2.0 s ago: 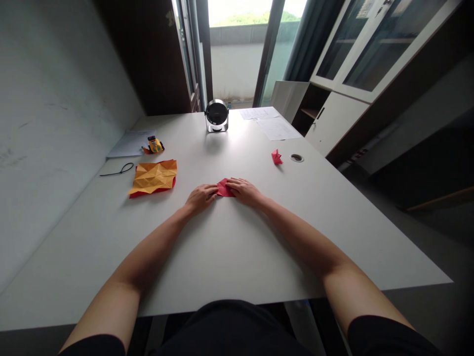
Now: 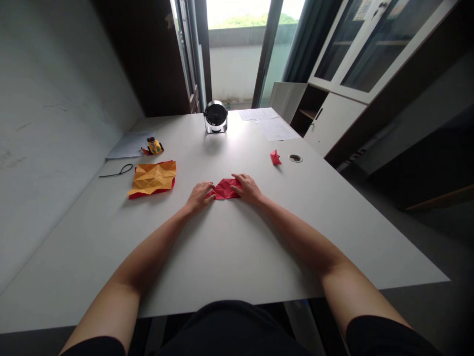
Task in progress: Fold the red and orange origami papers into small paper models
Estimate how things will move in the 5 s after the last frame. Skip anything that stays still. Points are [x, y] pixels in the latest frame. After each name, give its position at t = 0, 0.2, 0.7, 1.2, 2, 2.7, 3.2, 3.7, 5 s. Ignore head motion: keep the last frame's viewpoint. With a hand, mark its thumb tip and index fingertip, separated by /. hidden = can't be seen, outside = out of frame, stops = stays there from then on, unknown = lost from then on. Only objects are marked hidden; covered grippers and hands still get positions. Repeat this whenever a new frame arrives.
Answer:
red origami paper: [226, 189] [229, 192] [228, 195] [225, 188] [219, 197] [215, 197] [220, 205] [216, 202] [211, 191]
left hand: [215, 195]/[216, 190] [214, 196]/[219, 190] [218, 199]/[220, 197] [216, 193]/[219, 188] [216, 191]/[217, 186] [211, 186]/[211, 191] [218, 192]/[219, 197] [214, 189]/[214, 194] [201, 180]/[204, 187]
right hand: [232, 186]/[232, 175] [235, 184]/[232, 178] [233, 182]/[230, 181] [237, 177]/[235, 170] [227, 190]/[224, 191] [225, 191]/[228, 196] [222, 195]/[224, 201] [223, 194]/[225, 200] [218, 200]/[215, 193]

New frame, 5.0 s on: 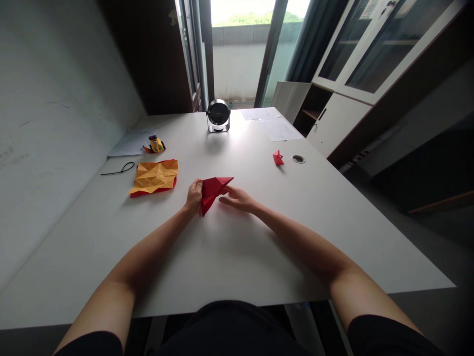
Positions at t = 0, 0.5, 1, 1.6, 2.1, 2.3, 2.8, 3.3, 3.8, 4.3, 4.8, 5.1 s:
red origami paper: [213, 191] [216, 198] [222, 190] [219, 198] [221, 199] [219, 199] [217, 201] [218, 202] [217, 201] [225, 193] [222, 190] [223, 189]
left hand: [203, 179]/[205, 186] [210, 182]/[211, 189] [210, 182]/[210, 189] [209, 180]/[215, 189] unknown
right hand: [220, 200]/[216, 193] [223, 197]/[219, 193] [229, 189]/[226, 187] [229, 190]/[223, 189] [231, 189]/[223, 187] [230, 189]/[222, 187] [231, 191]/[221, 194] [225, 195]/[220, 194] [226, 196]/[219, 195] [232, 189]/[228, 187] [233, 192]/[224, 188] [234, 193]/[226, 189]

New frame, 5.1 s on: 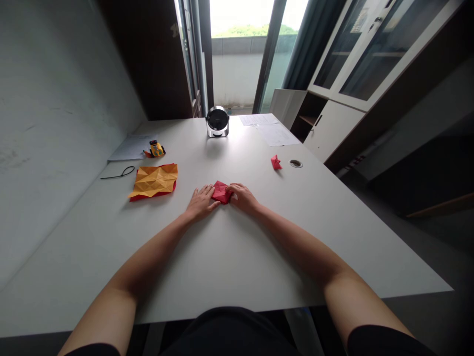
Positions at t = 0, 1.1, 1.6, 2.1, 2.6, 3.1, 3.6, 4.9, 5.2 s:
left hand: [219, 202]/[217, 187] [216, 197]/[219, 193] [218, 203]/[224, 189] [220, 205]/[226, 194] [221, 203]/[226, 195] [223, 207]/[226, 194] [224, 209]/[226, 194] [215, 197]/[215, 181] [216, 200]/[217, 180]
right hand: [233, 196]/[225, 192] [230, 191]/[232, 196] [230, 192]/[234, 195] [229, 194]/[232, 190] [229, 195]/[231, 188] [234, 191]/[233, 188] [238, 189]/[235, 189] [232, 186]/[235, 189] [234, 184]/[237, 187]

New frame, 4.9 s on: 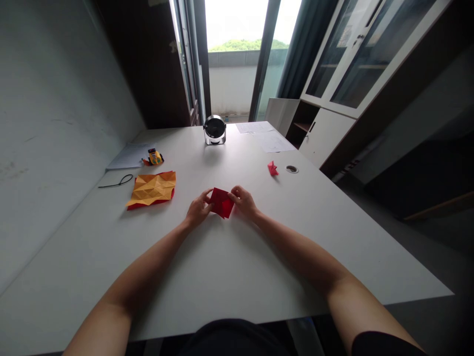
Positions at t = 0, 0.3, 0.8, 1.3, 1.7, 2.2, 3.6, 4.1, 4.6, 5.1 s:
red origami paper: [221, 203] [225, 201] [226, 199] [220, 212] [225, 212] [224, 210] [226, 208] [226, 209] [222, 192] [220, 193]
left hand: [213, 205]/[213, 189] [215, 208]/[215, 188] [215, 205]/[214, 188] [217, 202]/[217, 199] [216, 203]/[217, 207] [215, 201]/[217, 204] [215, 201]/[214, 207] [215, 201]/[215, 207] [209, 195]/[209, 199] [208, 195]/[209, 196]
right hand: [230, 194]/[233, 196] [232, 191]/[235, 194] [234, 189]/[237, 192] [226, 199]/[228, 201] [227, 196]/[228, 199] [228, 197]/[226, 196] [233, 192]/[232, 190] [233, 192]/[233, 190] [241, 184]/[230, 189] [231, 194]/[226, 191]

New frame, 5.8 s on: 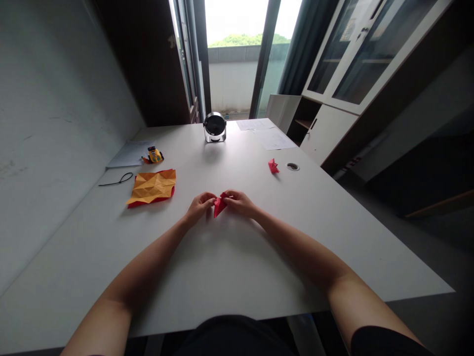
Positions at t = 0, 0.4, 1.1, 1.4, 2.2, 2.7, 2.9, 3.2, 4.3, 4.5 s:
right hand: [224, 199]/[223, 200] [224, 201]/[225, 202] [224, 201]/[224, 199] [223, 202]/[224, 202] [223, 203]/[223, 205] [222, 204]/[223, 206] [221, 204]/[223, 206] [221, 205]/[223, 206] [223, 201]/[221, 201] [220, 208]/[217, 203]

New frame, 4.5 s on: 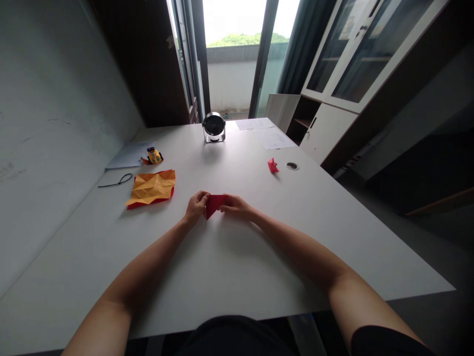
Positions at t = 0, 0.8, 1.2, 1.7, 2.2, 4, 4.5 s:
right hand: [220, 208]/[217, 204] [223, 203]/[220, 200] [229, 199]/[223, 193] [226, 199]/[221, 199] [225, 201]/[218, 201] [223, 199]/[224, 203] [222, 200]/[222, 201]

